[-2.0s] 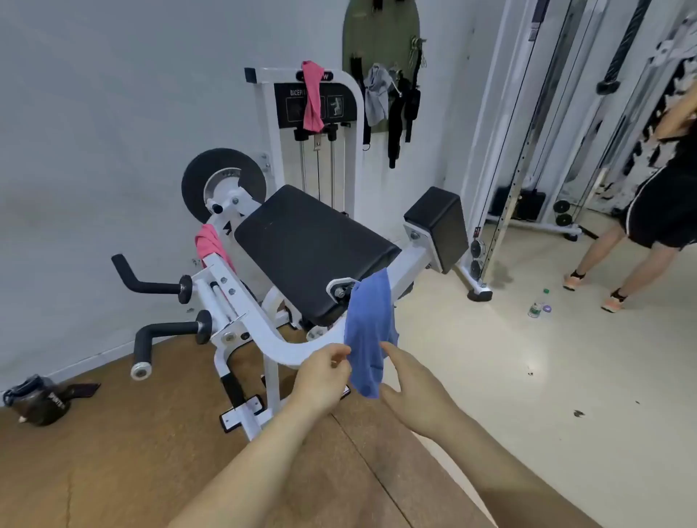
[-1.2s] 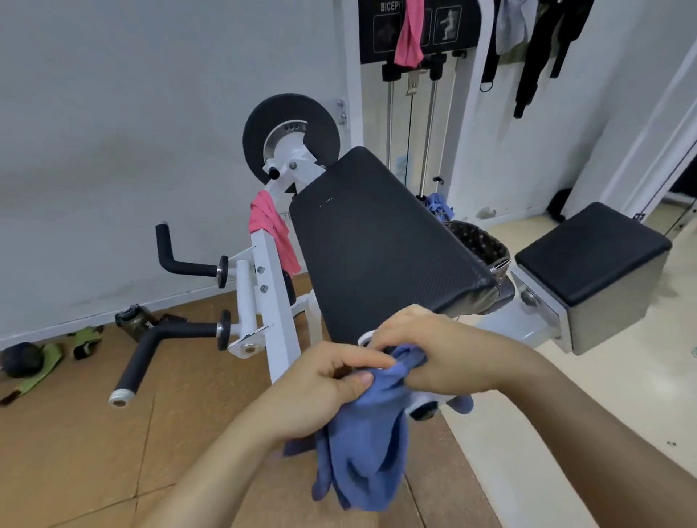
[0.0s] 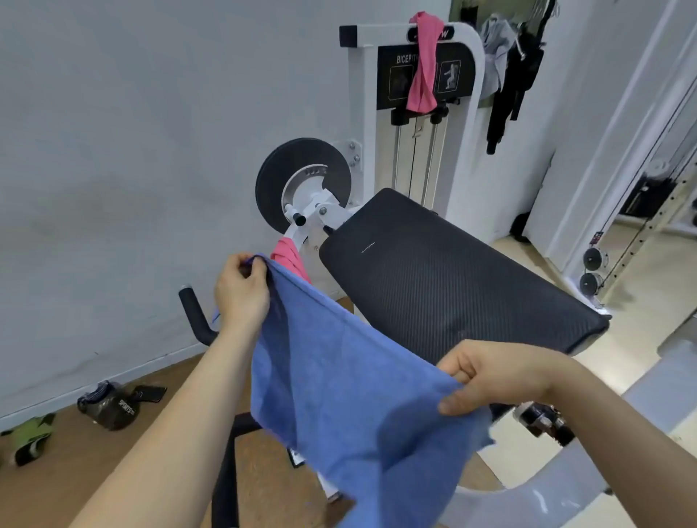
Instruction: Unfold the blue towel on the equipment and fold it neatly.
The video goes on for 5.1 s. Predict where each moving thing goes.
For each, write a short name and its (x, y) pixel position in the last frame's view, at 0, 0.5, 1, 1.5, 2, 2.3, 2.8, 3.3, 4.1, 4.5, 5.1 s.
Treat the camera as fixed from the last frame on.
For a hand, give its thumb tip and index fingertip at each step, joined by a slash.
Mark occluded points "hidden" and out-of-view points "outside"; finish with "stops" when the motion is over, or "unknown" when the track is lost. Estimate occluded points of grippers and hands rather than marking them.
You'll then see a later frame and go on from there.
blue towel: (359, 403) (407, 318) (421, 287) (435, 281) (443, 270) (450, 273) (460, 282) (446, 281) (407, 261) (392, 252) (387, 245)
left hand: (255, 258)/(260, 261) (331, 213)/(332, 219) (396, 226)/(397, 213) (413, 215)/(414, 199) (486, 383)/(475, 372) (462, 395)/(475, 372) (488, 411)/(482, 394) (475, 403)/(481, 409) (346, 235)/(344, 231) (344, 232)/(343, 236) (329, 230)/(328, 231)
right hand: (437, 411)/(446, 418) (464, 291)/(468, 300) (501, 278)/(508, 290) (518, 258)/(530, 265) (545, 300)/(555, 299) (557, 293)/(557, 293) (590, 298)/(580, 292) (603, 308)/(592, 302) (401, 197)/(401, 202) (388, 193)/(391, 195) (395, 182)/(394, 182)

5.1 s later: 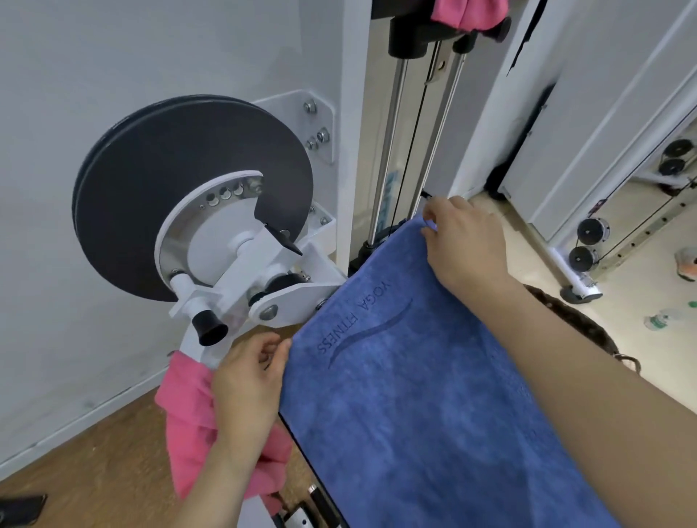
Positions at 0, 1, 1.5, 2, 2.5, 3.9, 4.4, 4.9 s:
blue towel: (452, 430) outside outside outside outside (418, 387) (439, 412) outside
left hand: (286, 339)/(286, 342) outside outside outside outside (274, 366)/(271, 364) (254, 379)/(248, 375) (204, 419)/(228, 466)
right hand: (434, 222)/(431, 220) outside outside outside outside (411, 231)/(410, 233) (458, 239)/(444, 240) unknown

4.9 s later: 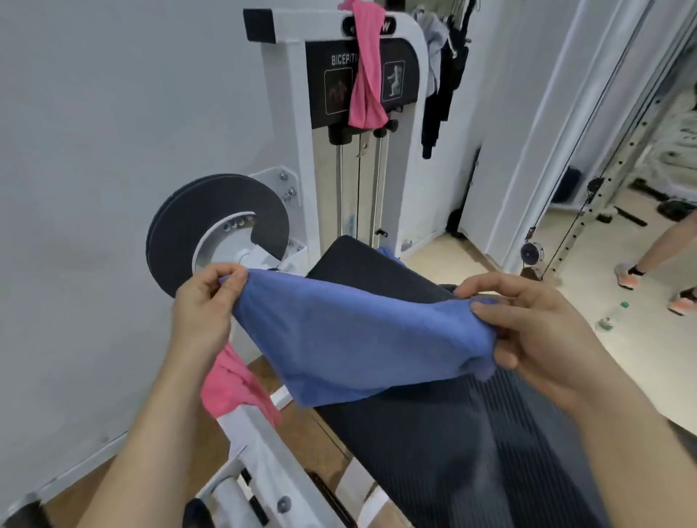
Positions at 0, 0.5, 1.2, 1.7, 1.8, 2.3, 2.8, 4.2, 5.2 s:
blue towel: (365, 337) (397, 427) (410, 370) (424, 369) (415, 366) (420, 364) (422, 366) (429, 332) (436, 334)
left hand: (238, 271)/(247, 273) (356, 274)/(350, 278) (392, 259)/(393, 260) (389, 294)/(398, 282) (396, 365)/(400, 346) (394, 451)/(379, 413) (301, 392)/(305, 381) (351, 264)/(358, 263) (389, 267)/(393, 260)
right hand: (472, 312)/(460, 304) (551, 419)/(524, 408) (524, 346)/(512, 339) (526, 346)/(527, 333) (502, 370)/(506, 345) (419, 517)/(418, 484) outside/(440, 523) (519, 346)/(513, 359) (534, 348)/(533, 344)

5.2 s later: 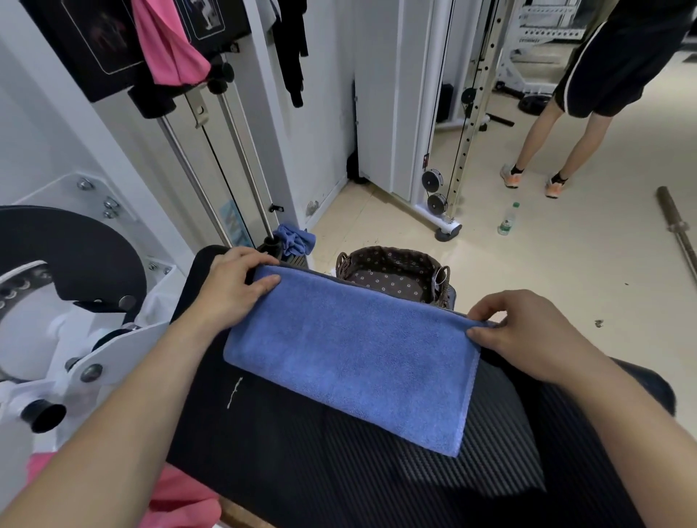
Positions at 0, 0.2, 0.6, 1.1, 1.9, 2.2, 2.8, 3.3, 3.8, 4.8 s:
blue towel: (357, 351) (357, 347) (280, 283) (337, 408) (361, 406) (358, 411) (355, 409) (357, 401) (348, 465) (341, 438)
left hand: (276, 276)/(279, 265) (270, 274)/(267, 272) (181, 425)/(183, 404) outside/(374, 476) (355, 474)/(325, 411) (295, 482)/(290, 447) outside/(324, 523) outside/(314, 523) outside (305, 375)/(306, 371)
right hand: (471, 331)/(470, 331) (464, 313)/(464, 312) (378, 170)/(391, 192) (406, 303)/(382, 303) (346, 441)/(337, 384) (347, 438)/(330, 391) (324, 524)/(326, 505) outside outside (387, 376)/(390, 386)

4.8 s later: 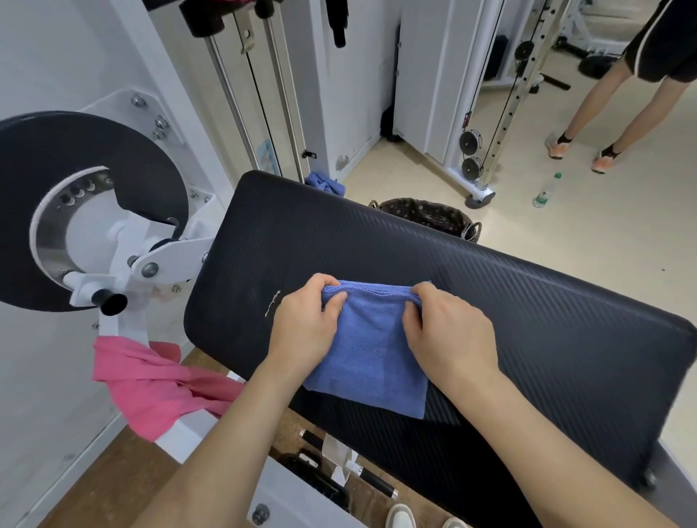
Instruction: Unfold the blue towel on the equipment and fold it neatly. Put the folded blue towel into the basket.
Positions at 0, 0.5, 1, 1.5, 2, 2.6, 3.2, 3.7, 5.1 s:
blue towel: (368, 346) (371, 345) (374, 343) (370, 340) (371, 333) (383, 377) (378, 364) (381, 358) outside
left hand: (339, 291)/(340, 288) (342, 282)/(337, 285) (396, 368)/(375, 304) (365, 390)/(365, 351) (343, 381)/(358, 349) (350, 404)/(359, 390) (348, 353)/(330, 327) (360, 386)/(363, 350) unknown
right hand: (417, 296)/(419, 306) (415, 291)/(418, 298) (400, 313)/(392, 302) (392, 372)/(400, 321) (401, 392)/(391, 361) (434, 382)/(429, 391) (430, 348)/(420, 347) (434, 370)/(416, 363) unknown

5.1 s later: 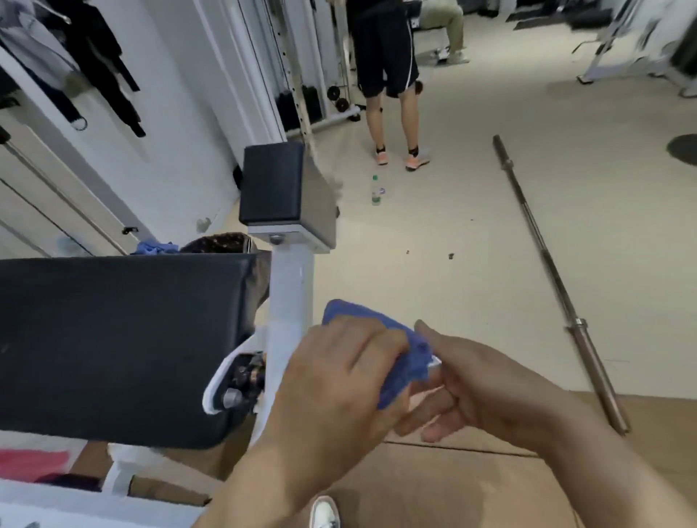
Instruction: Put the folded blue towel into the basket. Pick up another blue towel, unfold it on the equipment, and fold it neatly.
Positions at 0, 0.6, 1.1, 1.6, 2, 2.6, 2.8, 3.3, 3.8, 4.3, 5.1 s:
blue towel: (387, 348) (460, 220) (403, 152) (337, 143) (277, 164) (199, 242) (199, 255) (196, 258) (193, 261) (194, 256) (188, 225)
left hand: (404, 362)/(397, 352) (455, 236)/(438, 183) (410, 158)/(403, 140) (327, 162)/(316, 146) (264, 185)/(258, 176) (195, 266)/(187, 265) (199, 278)/(191, 280) (193, 272)/(194, 276) (203, 273)/(191, 273) (211, 271)/(193, 268) (199, 197)/(197, 197)
right hand: (408, 323)/(380, 360) (486, 246)/(468, 211) (416, 160)/(390, 143) (352, 142)/(343, 140) (287, 163)/(278, 164) (205, 234)/(203, 234) (218, 239)/(209, 240) (207, 257)/(195, 262) (199, 251)/(192, 256) (198, 243)/(195, 248) (189, 172)/(186, 176)

